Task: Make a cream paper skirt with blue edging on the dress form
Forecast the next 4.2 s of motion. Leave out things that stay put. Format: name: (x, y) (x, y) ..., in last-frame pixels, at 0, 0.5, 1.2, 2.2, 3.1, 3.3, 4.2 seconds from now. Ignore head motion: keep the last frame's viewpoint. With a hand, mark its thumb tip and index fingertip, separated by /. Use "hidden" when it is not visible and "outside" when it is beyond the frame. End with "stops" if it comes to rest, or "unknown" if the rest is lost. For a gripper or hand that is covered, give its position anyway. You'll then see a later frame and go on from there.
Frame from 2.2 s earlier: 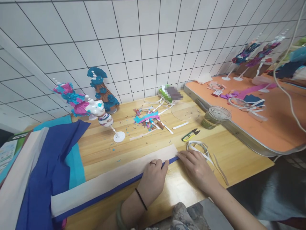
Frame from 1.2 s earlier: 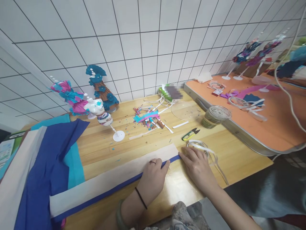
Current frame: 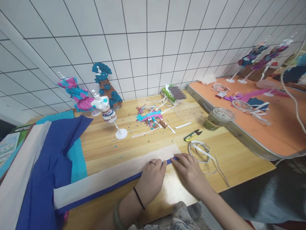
left hand: (160, 171)/(165, 163) (137, 185)/(141, 174) (123, 191)/(127, 180) stops
right hand: (177, 166)/(172, 160) (179, 166)/(170, 160) (154, 182)/(145, 175) (172, 172)/(172, 160) (168, 176)/(167, 163) (163, 178)/(160, 167) (179, 169)/(176, 161)

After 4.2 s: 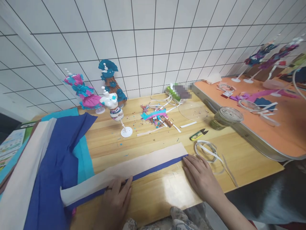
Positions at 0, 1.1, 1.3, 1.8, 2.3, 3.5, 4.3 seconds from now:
cream paper strip with blue edging: (127, 170) (128, 169) (128, 169) (128, 169) (128, 169) (131, 170) (136, 171)
left hand: (129, 188)/(132, 177) (127, 188)/(131, 178) (127, 187)/(131, 178) (127, 188)/(131, 178) (127, 188)/(131, 178) (126, 188)/(129, 178) (92, 205)/(95, 192)
right hand: (186, 168)/(182, 160) (182, 173)/(176, 165) (178, 173)/(173, 164) (178, 174)/(172, 166) (176, 166)/(171, 162) (157, 188)/(150, 176) (118, 217)/(111, 199)

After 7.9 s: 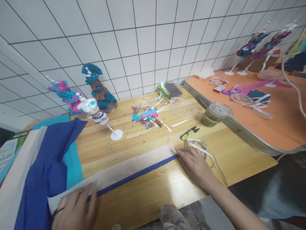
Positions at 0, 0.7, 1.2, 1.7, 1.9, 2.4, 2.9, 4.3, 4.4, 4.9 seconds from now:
yellow and black thread snips: (189, 133) (189, 133) (189, 133) (189, 133) (189, 133) (189, 133) (189, 133) (199, 175) (195, 183) (192, 178)
right hand: (183, 158)/(176, 150) (179, 154)/(172, 147) (182, 156)/(173, 149) (185, 157)/(176, 151) (183, 162)/(173, 154) (195, 157)/(186, 148) (198, 155)/(193, 146) (197, 168)/(199, 180) (192, 174)/(193, 186) (190, 179)/(182, 178)

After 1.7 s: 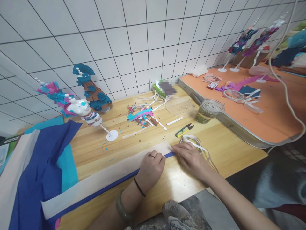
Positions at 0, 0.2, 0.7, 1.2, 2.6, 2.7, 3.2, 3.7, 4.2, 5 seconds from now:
yellow and black thread snips: (184, 130) (184, 130) (184, 130) (184, 130) (193, 171) (190, 178) (187, 174) (191, 176) (194, 178) (189, 175)
left hand: (163, 162)/(164, 160) (163, 163)/(165, 160) (165, 168)/(166, 158) (173, 171)/(172, 155) (170, 154)/(162, 147) (170, 155)/(163, 148) (172, 155)/(169, 155) (172, 156)/(171, 157) (180, 162)/(171, 161) (179, 159)/(177, 163)
right hand: (179, 154)/(170, 148) (178, 159)/(168, 152) (189, 154)/(180, 145) (192, 151)/(187, 143) (191, 165)/(193, 176) (185, 171)/(187, 182) (183, 175)/(177, 175) (186, 173)/(179, 175) (190, 170)/(185, 177) (184, 161)/(175, 164)

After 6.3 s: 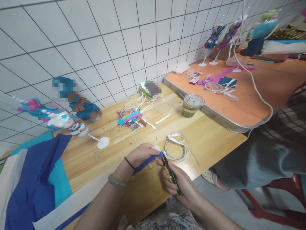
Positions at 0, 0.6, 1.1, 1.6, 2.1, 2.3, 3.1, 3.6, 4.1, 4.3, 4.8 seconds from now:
cream paper strip with blue edging: (101, 183) (100, 184) (100, 184) (99, 184) (99, 184) (100, 185) (108, 180) stops
yellow and black thread snips: (170, 172) (169, 170) (168, 170) (168, 170) (187, 161) (185, 174) (195, 157) (199, 159) (212, 166) (207, 163) (202, 154)
thin roll of white tape: (175, 150) (175, 150) (175, 150) (175, 150) (175, 150) (175, 150) (176, 138) (180, 139) stops
left hand: (164, 154)/(160, 158) (162, 155)/(163, 158) (162, 155)/(163, 159) (160, 155)/(159, 158) (163, 154)/(162, 153) (165, 155)/(161, 153) (175, 147)/(180, 144) (188, 150)/(189, 153) (187, 149)/(190, 153) (187, 150)/(190, 151) (187, 152)/(193, 144)
right hand: (168, 160)/(160, 162) (166, 157)/(160, 162) (164, 157)/(160, 161) (165, 156)/(166, 169) (182, 150)/(180, 159) (179, 162)/(176, 171) (189, 161)/(186, 148) (194, 162)/(193, 147) (207, 165)/(203, 156) (203, 159)/(197, 160) (196, 151)/(189, 153)

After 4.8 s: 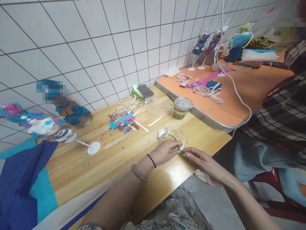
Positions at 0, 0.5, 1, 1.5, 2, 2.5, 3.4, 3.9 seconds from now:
cream paper strip with blue edging: (99, 190) (99, 190) (99, 190) (99, 190) (89, 197) (98, 190) (96, 190) (105, 186)
yellow and black thread snips: (190, 155) (195, 147) (182, 119) (148, 96) (166, 122) (178, 131) (178, 137) (178, 137)
thin roll of white tape: (168, 142) (168, 142) (166, 143) (157, 153) (131, 167) stops
white tape backing strip: (165, 133) (165, 133) (170, 126) (147, 102) (130, 95) stops
left hand: (178, 153)/(183, 146) (177, 154)/(184, 146) (174, 158)/(184, 150) (173, 170)/(181, 162) (113, 193)/(122, 184) (94, 197)/(99, 187) unknown
right hand: (186, 153)/(180, 155) (190, 148)/(188, 145) (177, 123)/(178, 119) (148, 103)/(146, 96) (163, 125)/(165, 123) (177, 135)/(177, 129) (152, 159)/(147, 155) (144, 152)/(142, 151)

